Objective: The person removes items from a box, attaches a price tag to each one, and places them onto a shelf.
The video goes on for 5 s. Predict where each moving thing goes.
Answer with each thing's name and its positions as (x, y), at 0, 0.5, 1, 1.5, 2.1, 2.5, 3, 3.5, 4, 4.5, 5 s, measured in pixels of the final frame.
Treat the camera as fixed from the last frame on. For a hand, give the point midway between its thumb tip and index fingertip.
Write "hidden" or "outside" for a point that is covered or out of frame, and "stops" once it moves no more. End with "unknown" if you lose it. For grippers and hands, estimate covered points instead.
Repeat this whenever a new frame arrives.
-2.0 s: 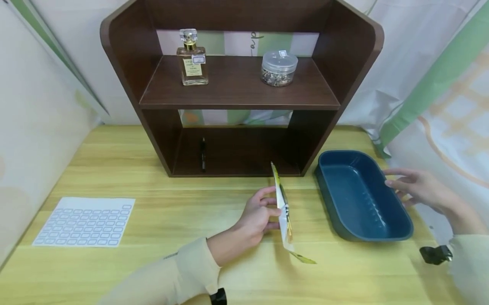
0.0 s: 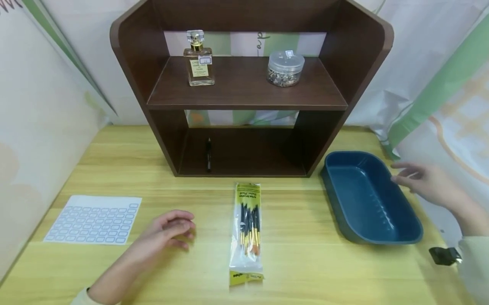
white sheet of blue-bordered labels: (94, 219) (94, 219) (94, 219) (94, 219) (114, 212) (137, 208) (135, 204) (134, 206) stops
small white price sticker: (134, 206) (134, 206) (134, 206) (134, 206) (144, 200) (158, 194) (159, 196) (157, 198) (159, 199) (159, 203) (159, 203)
left hand: (202, 222) (167, 222) (130, 213) (132, 216) (144, 214) (157, 209) (160, 212) (161, 212) stops
right hand: (401, 172) (346, 163) (277, 168) (226, 186) (198, 189) (183, 191) (169, 190) (167, 192) (169, 194) (169, 197) (168, 198)

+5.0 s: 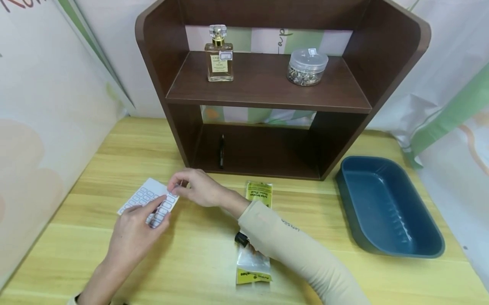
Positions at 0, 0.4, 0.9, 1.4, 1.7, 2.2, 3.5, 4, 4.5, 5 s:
clear and yellow packet of paintbrushes: (251, 241) (251, 241) (251, 241) (251, 241) (251, 241) (251, 241) (251, 241) (251, 241) (271, 230) (271, 230)
white sheet of blue-bordered labels: (148, 201) (148, 201) (142, 201) (127, 200) (121, 201) stops
small white price sticker: (173, 197) (174, 195) (172, 191) (189, 196) (204, 196) (232, 199) (263, 218) (264, 221) stops
left hand: (177, 206) (177, 206) (174, 206) (165, 200) (163, 201) (162, 206) (247, 216) (252, 216) (255, 215) (259, 216)
right hand: (182, 192) (184, 192) (186, 191) (203, 192) (216, 194) (245, 197) (278, 218) stops

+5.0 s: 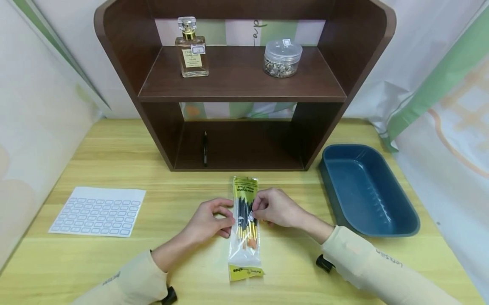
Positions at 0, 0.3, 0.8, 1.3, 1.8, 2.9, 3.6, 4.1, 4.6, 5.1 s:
clear and yellow packet of paintbrushes: (245, 226) (245, 226) (246, 228) (245, 228) (245, 226) (251, 220) (261, 187) (274, 165) (284, 154) (276, 149)
small white price sticker: (251, 217) (252, 217) (254, 218) (252, 218) (253, 217) (256, 212) (265, 180) (276, 161) (286, 149) (279, 146)
left hand: (245, 212) (245, 213) (245, 215) (245, 215) (246, 213) (256, 207) (265, 177) (277, 154) (288, 143) (282, 140)
right hand: (264, 214) (265, 213) (279, 195) (384, 72) (409, 0) (395, 9) (397, 8) stops

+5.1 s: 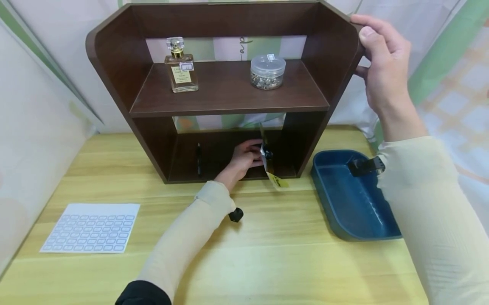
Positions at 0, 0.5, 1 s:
left hand: (272, 148) (263, 149) (257, 153)

